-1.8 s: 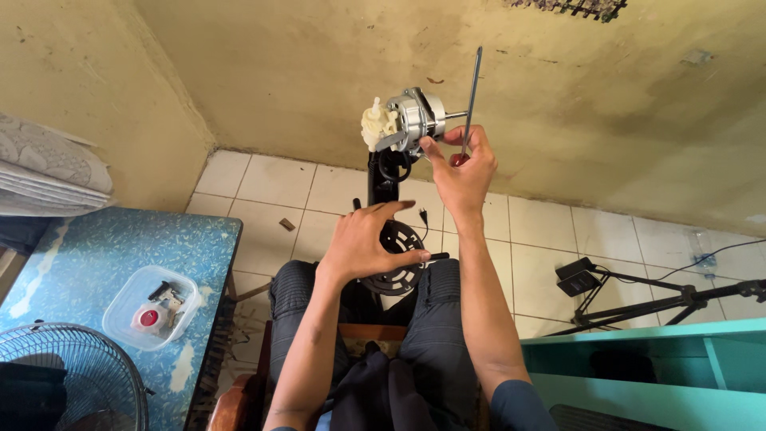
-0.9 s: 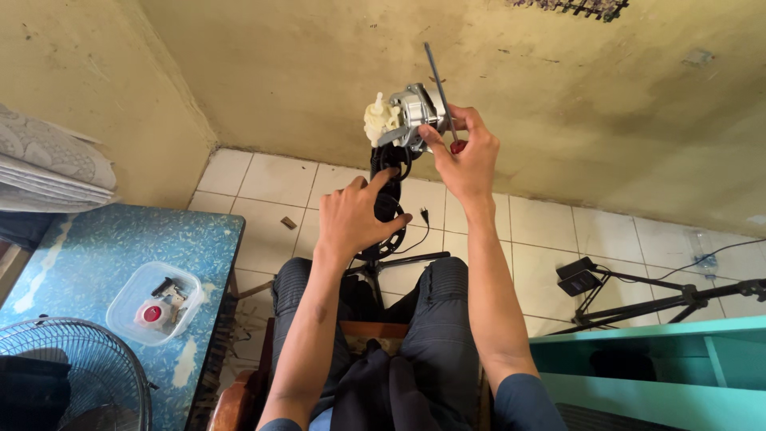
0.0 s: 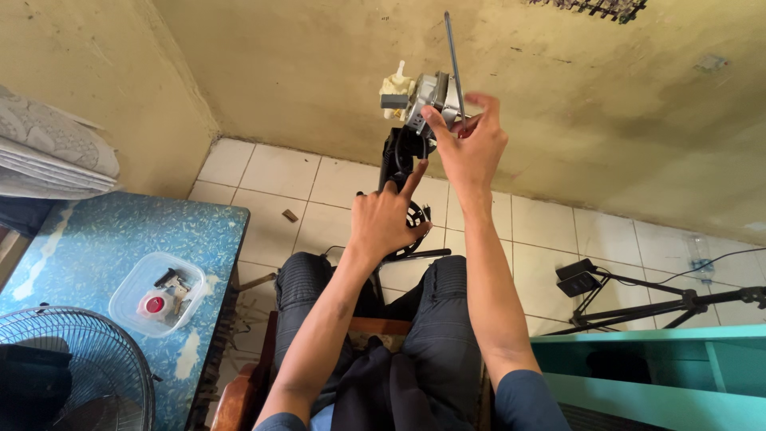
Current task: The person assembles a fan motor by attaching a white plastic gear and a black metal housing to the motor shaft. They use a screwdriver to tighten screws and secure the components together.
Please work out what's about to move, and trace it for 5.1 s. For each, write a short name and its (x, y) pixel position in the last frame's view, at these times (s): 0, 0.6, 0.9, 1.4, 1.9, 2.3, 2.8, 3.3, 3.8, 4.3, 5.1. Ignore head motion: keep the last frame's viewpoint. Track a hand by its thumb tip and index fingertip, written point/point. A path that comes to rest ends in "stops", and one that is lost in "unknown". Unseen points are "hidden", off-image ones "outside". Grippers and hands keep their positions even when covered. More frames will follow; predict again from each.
red-handled screwdriver: (461, 105) (449, 110) (475, 101) (460, 116) (502, 126) (514, 128) (497, 137) (489, 134) (492, 133) (495, 138) (343, 203)
silver fan motor with white gearbox: (426, 101) (429, 102) (440, 106) (451, 109) (436, 95) (446, 90) (444, 85) (445, 78) (444, 75) (449, 77) (425, 88)
round black motor housing: (403, 229) (391, 215) (388, 197) (392, 158) (438, 144) (445, 130) (442, 124) (439, 115) (440, 113) (441, 115) (430, 121)
left hand: (427, 227)/(420, 158) (419, 209)/(386, 139) (415, 190)/(381, 124) (373, 151)/(376, 141) (416, 141)/(415, 130) (421, 131)/(416, 119) (421, 119)/(418, 91) (421, 103)/(417, 82) (423, 105)/(416, 93) (418, 107)/(413, 81) (284, 178)/(282, 207)
right hand: (425, 111)/(467, 98) (431, 114)/(460, 98) (457, 116)/(470, 116) (450, 127)/(464, 96) (475, 116)/(466, 106) (504, 129)/(473, 119) (460, 133)/(466, 122) (457, 128)/(466, 121) (457, 126)/(466, 119) (458, 130)/(468, 124) (317, 215)/(322, 210)

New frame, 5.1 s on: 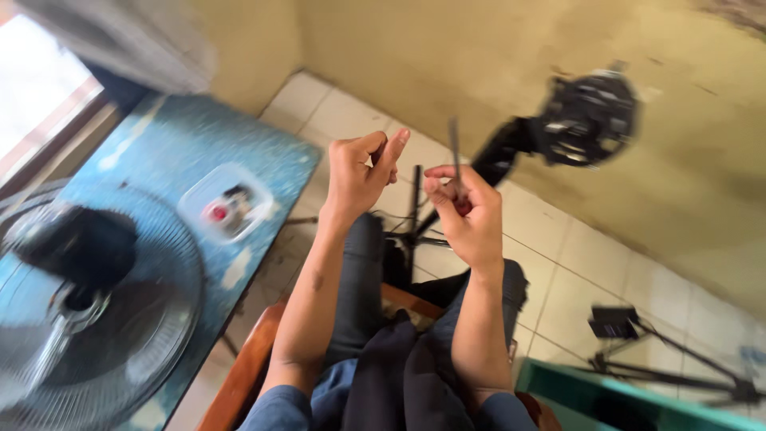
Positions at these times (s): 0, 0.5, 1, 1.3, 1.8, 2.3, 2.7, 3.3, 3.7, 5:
red-handled screwdriver: (457, 177) (278, 187) (257, 185) (260, 188) (253, 179) (254, 180) (255, 182) (271, 175) (272, 173) (265, 175)
white plastic ring nut: (226, 214) (221, 207) (217, 201) (215, 198) (194, 185) (229, 190) (232, 193) (238, 183) (240, 183) (247, 191)
left hand: (406, 135)/(390, 163) (230, 207)/(233, 195) (239, 222)/(232, 209) (229, 212)/(225, 199) (207, 195)/(191, 177) (221, 220)/(219, 207) (241, 228)/(241, 218) (227, 210)/(226, 207) (223, 207)/(223, 201) (213, 191)/(211, 190)
right hand: (429, 180)/(431, 177) (268, 195)/(273, 190) (257, 206)/(254, 193) (259, 205)/(254, 193) (236, 186)/(241, 181) (240, 186)/(246, 182) (243, 186)/(247, 180) (252, 182)/(259, 175) (253, 181)/(260, 175) (248, 186)/(257, 181)

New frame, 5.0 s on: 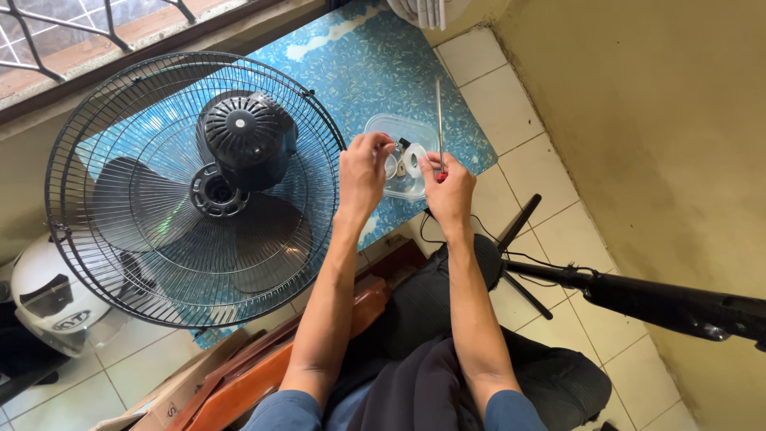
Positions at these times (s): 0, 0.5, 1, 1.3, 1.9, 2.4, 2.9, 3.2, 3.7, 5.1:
red-handled screwdriver: (442, 156) (463, 171) (474, 186) (499, 205) (696, 353) outside outside outside outside outside
white plastic ring nut: (414, 159) (405, 182) stops
small silver screw: (394, 145) (418, 156) (439, 178) (464, 193) (663, 335) outside outside outside outside hidden
left hand: (391, 145)/(388, 143) (410, 155)/(412, 151) (426, 175)/(432, 172) (454, 191)/(459, 183) (662, 335)/(681, 338) outside outside outside outside outside
right hand: (421, 158)/(428, 154) (438, 170)/(438, 165) (449, 186)/(447, 177) (468, 207)/(468, 199) (656, 335)/(649, 332) outside outside outside outside outside

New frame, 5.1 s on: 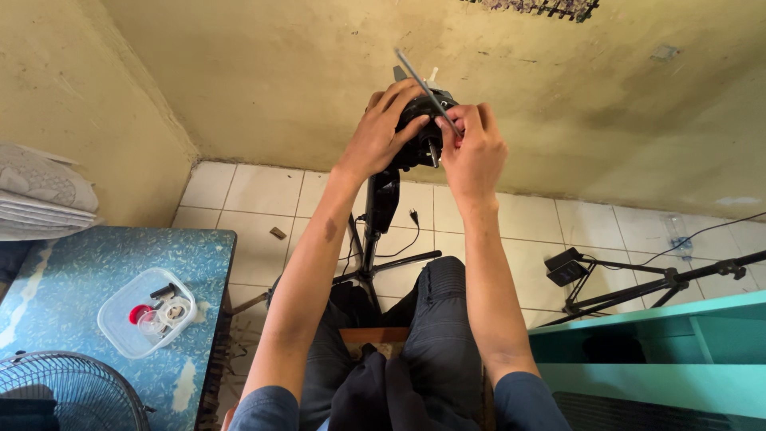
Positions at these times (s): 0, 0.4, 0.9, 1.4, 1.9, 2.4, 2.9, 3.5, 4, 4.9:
red-handled screwdriver: (445, 117) (478, 115) (485, 150) (477, 199) (477, 201) (499, 196) (493, 199) (477, 194) (450, 192) (430, 189)
left hand: (424, 120)/(423, 91) (424, 121)/(423, 92) (423, 117)/(421, 87) (424, 112)/(421, 84) (424, 120)/(421, 91) (430, 121)/(424, 91) (430, 118)/(425, 89) (428, 117)/(423, 88) (400, 139)/(408, 107) (420, 249)/(445, 221)
right hand: (442, 118)/(449, 118) (439, 118)/(457, 123) (464, 159)/(464, 160) (465, 207)/(477, 191) (466, 207)/(474, 190) (491, 201)/(501, 191) (485, 196)/(482, 184) (483, 180)/(464, 179) (457, 174)/(444, 171) (418, 197)/(420, 170)

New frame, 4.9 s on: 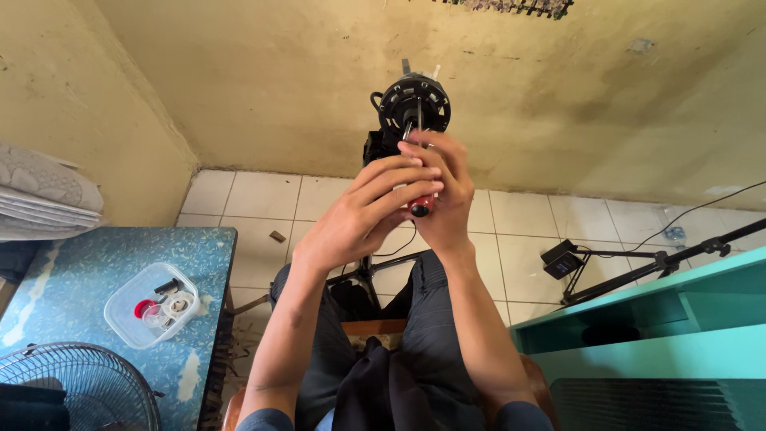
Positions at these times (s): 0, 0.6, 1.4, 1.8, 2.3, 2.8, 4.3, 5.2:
red-handled screwdriver: (420, 162) (387, 145) (393, 150) (389, 150) (394, 156) (400, 144) (203, 260) (202, 277)
left hand: (411, 220)/(433, 188) (404, 176)/(367, 147) (401, 188)/(383, 160) (397, 182)/(367, 151) (393, 188)/(379, 163) (378, 203)/(403, 174) (191, 298)/(184, 286) (186, 298)/(176, 295)
right hand: (410, 173)/(410, 144) (391, 138)/(391, 128) (407, 133)/(400, 123) (397, 123)/(400, 117) (401, 124)/(406, 117) (422, 155)/(389, 155) (204, 275)/(197, 267) (203, 278)/(192, 279)

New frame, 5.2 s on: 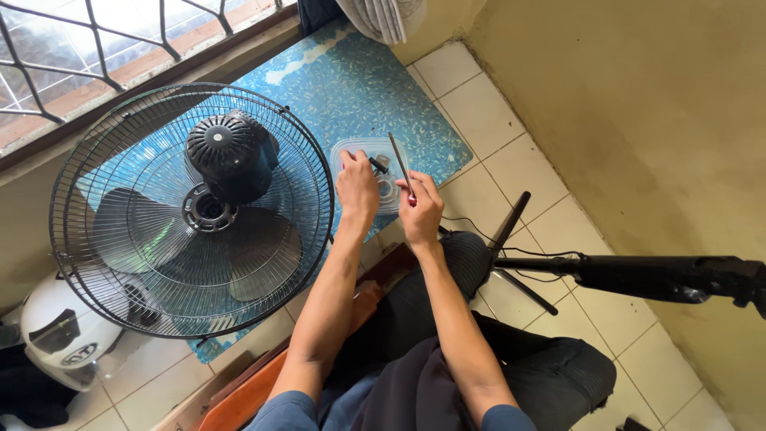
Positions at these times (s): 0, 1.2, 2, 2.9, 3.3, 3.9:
red-handled screwdriver: (408, 184) (724, 360) outside outside outside (761, 315)
small silver screw: hidden (702, 324) outside outside outside (749, 277)
left hand: (363, 172)/(360, 162) (700, 324)/(728, 325) outside outside stops
right hand: (407, 184)/(401, 179) (689, 333)/(686, 319) outside outside outside (751, 280)/(747, 279)

